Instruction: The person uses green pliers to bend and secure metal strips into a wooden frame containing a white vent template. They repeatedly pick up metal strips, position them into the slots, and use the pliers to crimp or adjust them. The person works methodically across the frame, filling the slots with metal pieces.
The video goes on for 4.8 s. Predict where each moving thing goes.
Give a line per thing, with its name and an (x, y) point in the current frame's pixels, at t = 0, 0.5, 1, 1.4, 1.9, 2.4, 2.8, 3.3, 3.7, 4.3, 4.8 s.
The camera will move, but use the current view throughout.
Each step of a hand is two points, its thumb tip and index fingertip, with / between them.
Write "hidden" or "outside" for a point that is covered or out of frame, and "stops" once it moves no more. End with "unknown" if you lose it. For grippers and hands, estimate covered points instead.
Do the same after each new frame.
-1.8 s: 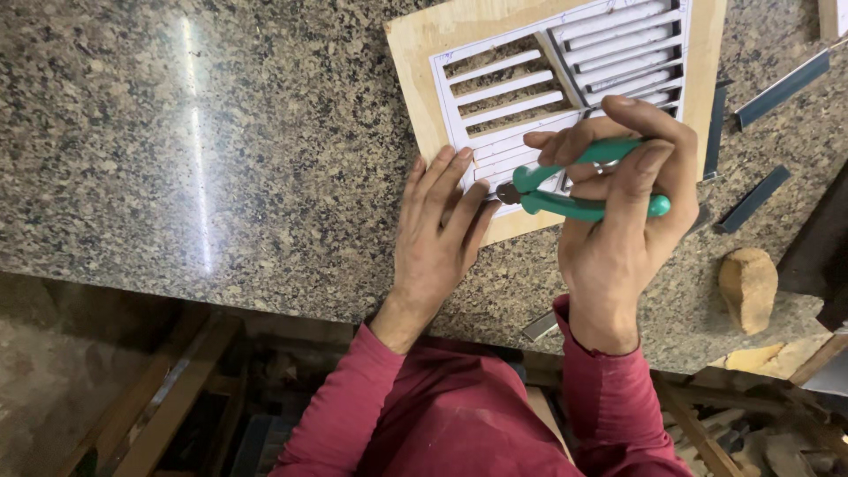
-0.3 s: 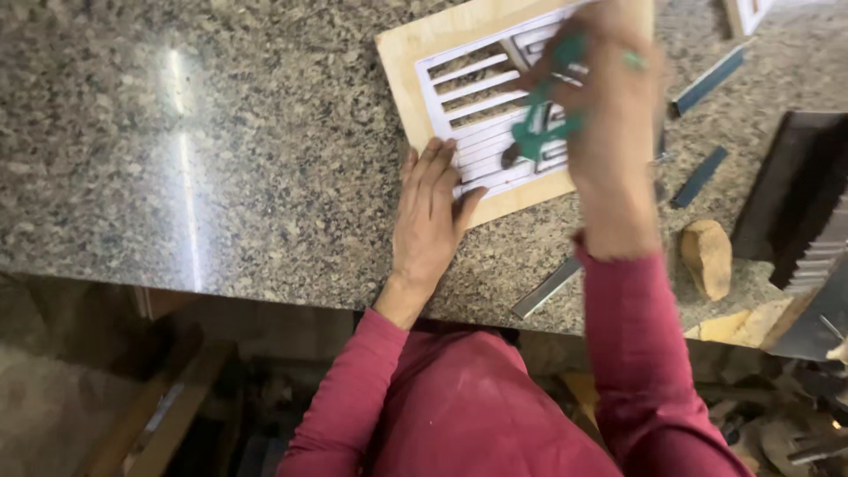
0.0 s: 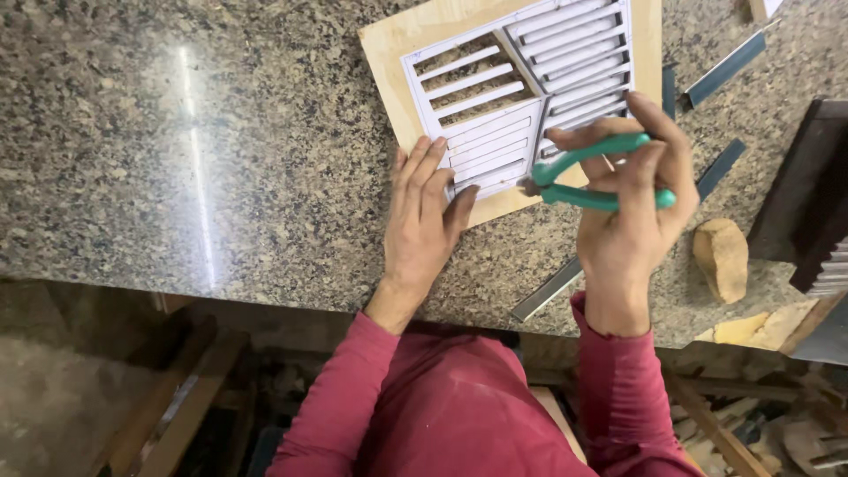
green-handled pliers: (576, 178) (545, 178) (533, 210) (561, 180) (536, 182) (574, 180) (591, 220) (641, 278) (619, 326) (559, 272) (592, 266)
wooden board with white template: (517, 95) (517, 95) (517, 95) (517, 95) (517, 95) (517, 95) (517, 95) (539, 95) (544, 110) (548, 123) (461, 113)
blue metal strip: (485, 174) (479, 171) (496, 167) (488, 170) (481, 169) (495, 172) (504, 168) (505, 181) hidden hidden hidden
left hand: (473, 190)/(451, 173) (464, 190)/(462, 166) (463, 188)/(465, 160) (463, 187)/(464, 164) (464, 193)/(469, 161) (463, 187)/(466, 161) (466, 184)/(466, 164) (471, 187)/(472, 170) (489, 193)/(482, 184) (441, 129)/(443, 85) (435, 292)/(440, 266)
right hand: (655, 147)/(626, 113) (614, 180)/(587, 141) (618, 245)/(568, 208) (677, 177)/(659, 119) (630, 181)/(576, 157) (694, 186)/(667, 144) (654, 237)/(625, 199) (699, 237)/(660, 218) (667, 277)/(634, 264) (566, 225)/(571, 202) (628, 186)/(601, 174)

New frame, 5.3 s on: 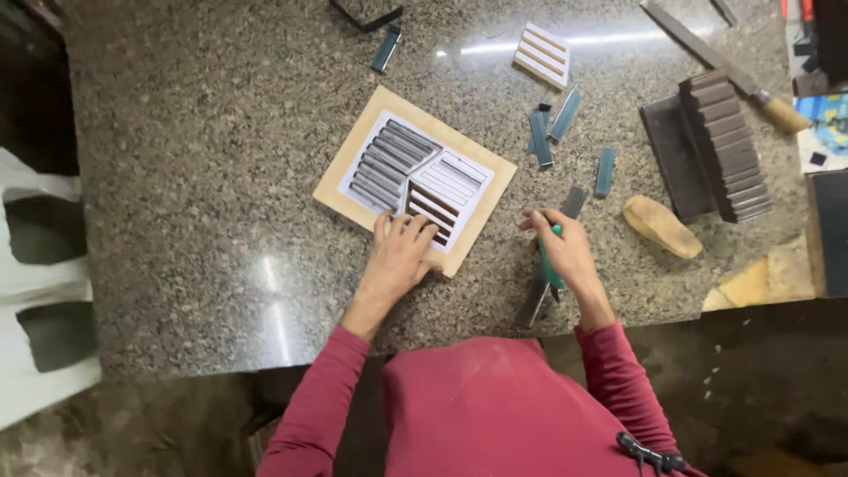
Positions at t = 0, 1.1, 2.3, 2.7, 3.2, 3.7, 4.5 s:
green-handled pliers: (550, 265) (521, 236) stops
wooden board with white template: (416, 180) (424, 218) stops
blue metal strip: (542, 142) (542, 142) (542, 142) (542, 142) (542, 142) (542, 142) (541, 171)
blue metal strip: hidden (465, 192) (465, 190) (450, 155) (388, 51) stops
left hand: (437, 268)/(432, 227) (445, 199)/(451, 185) (450, 204)/(452, 192) (428, 166)/(432, 158) (437, 201)/(442, 181) (440, 222)/(447, 200) (438, 222)/(443, 199)
right hand: (534, 215)/(523, 214) (480, 208)/(484, 194) (483, 205)/(486, 204) (498, 168)/(500, 163) (566, 181)/(567, 177) (558, 157)/(561, 153) (526, 181)/(534, 174)

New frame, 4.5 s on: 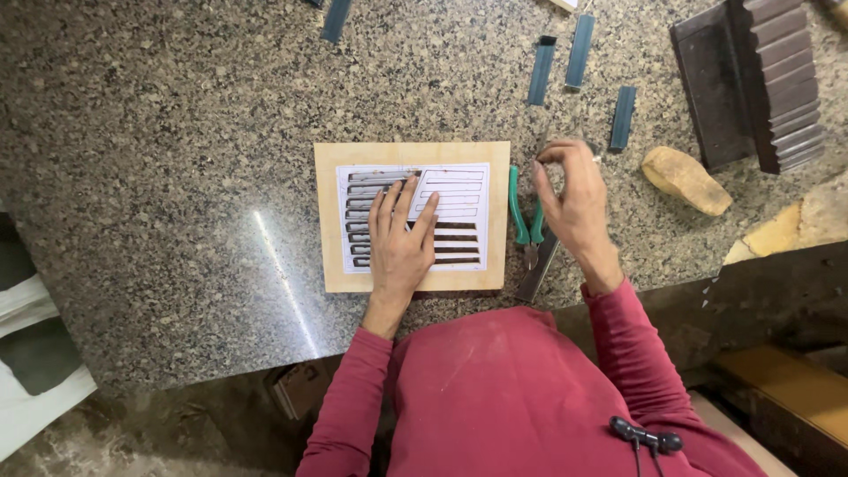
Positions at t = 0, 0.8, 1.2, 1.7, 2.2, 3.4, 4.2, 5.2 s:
blue metal strip: (623, 118) (623, 118) (623, 118) (623, 118) (623, 118) (623, 118) (623, 118) (547, 165)
blue metal strip with dark tip: (541, 72) (541, 72) (546, 85) (459, 240) (454, 236) (457, 243) (461, 234) (488, 97)
left hand: (432, 219)/(436, 193) (434, 221)/(438, 197) (434, 222)/(436, 198) (454, 234)/(445, 207) (447, 241)/(439, 228) (440, 231)/(439, 216) (443, 229)/(435, 211) (476, 180)/(472, 164)
right hand: (535, 167)/(546, 159) (570, 80)/(576, 68) (562, 52)/(562, 48) (465, 214)/(465, 205) (459, 256)/(461, 231) (453, 263)/(448, 227) (458, 246)/(459, 226) (561, 183)/(563, 167)

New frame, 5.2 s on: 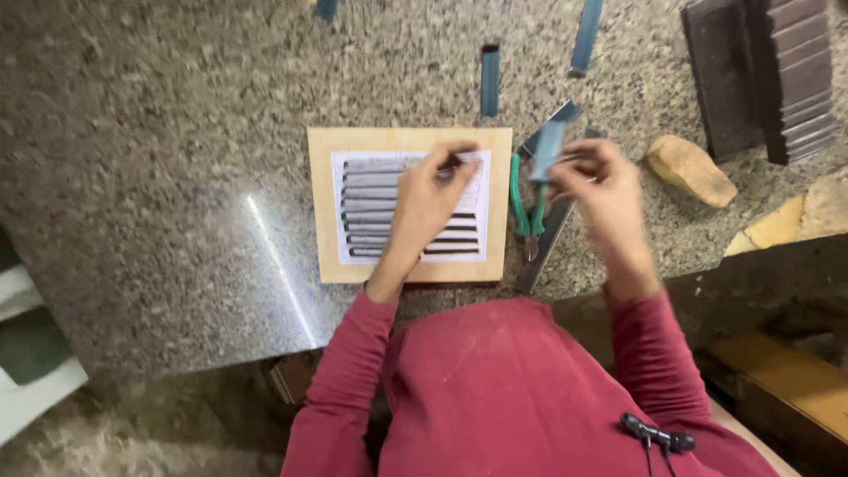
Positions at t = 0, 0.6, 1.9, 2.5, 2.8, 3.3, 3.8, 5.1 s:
blue metal strip: (547, 151) (442, 191) (446, 182) (447, 183) (444, 183) (446, 180) (442, 178) (448, 184)
blue metal strip: (326, 8) (326, 8) (326, 8) (326, 8) (326, 8) (326, 8) (326, 8) (448, 158)
left hand: (473, 167)/(469, 149) (408, 203)/(422, 190) (418, 189)/(425, 174) (420, 190)/(428, 178) (420, 190)/(427, 178) (412, 197)/(427, 172) (412, 194)/(427, 172) (414, 160)/(419, 150)
right hand: (561, 171)/(564, 154) (472, 187)/(466, 182) (537, 157)/(525, 138) (481, 185)/(466, 175) (483, 190)/(460, 177) (481, 192)/(459, 173) (481, 192)/(461, 175) (537, 178)/(534, 164)

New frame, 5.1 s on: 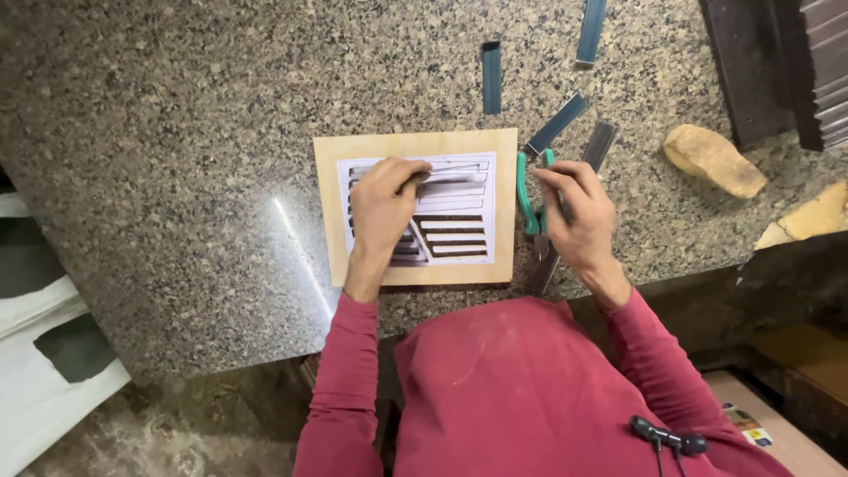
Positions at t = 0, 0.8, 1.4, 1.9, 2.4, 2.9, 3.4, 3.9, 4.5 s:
tan wooden block: (713, 160) (713, 160) (713, 160) (713, 160) (713, 160) (713, 160) (713, 160) (713, 160) (564, 192)
blue metal strip: (448, 175) (466, 179) (462, 180) (462, 181) (466, 178) (367, 58) (334, 16) stops
left hand: (420, 173)/(424, 164) (429, 182)/(445, 175) (410, 184)/(427, 164) (419, 190)/(428, 174) (432, 190)/(438, 180) (366, 99)/(357, 73) (433, 188)/(447, 170) (454, 179)/(459, 169) (391, 256)/(388, 248)
right hand: (546, 185)/(542, 171) (507, 181)/(502, 170) (498, 177)/(497, 173) (496, 181)/(495, 172) (496, 179)/(495, 171) (527, 214)/(555, 164) (531, 195)/(561, 153) (570, 205)/(600, 175) (561, 256)/(589, 212)

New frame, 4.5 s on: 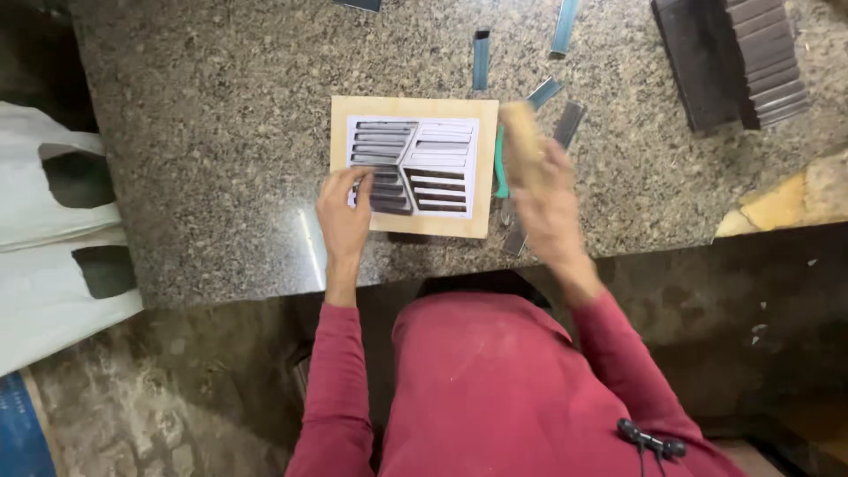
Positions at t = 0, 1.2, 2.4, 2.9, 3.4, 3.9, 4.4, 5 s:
green-handled pliers: (502, 172) (502, 172) (505, 148) (499, 140) (513, 156) (499, 145) (496, 145) (491, 136)
tan wooden block: (525, 143) (577, 151) (611, 133) stops
left hand: (368, 181)/(367, 174) (425, 137)/(427, 112) (437, 121)/(430, 113) (440, 122)/(431, 116) (443, 126)/(431, 117) stops
right hand: (513, 189)/(538, 151) (523, 164)/(546, 139) (511, 93)/(530, 86) (488, 89)/(525, 71) (537, 97)/(567, 81) (520, 104)/(542, 82) (512, 105)/(534, 85) (508, 89)/(509, 78)

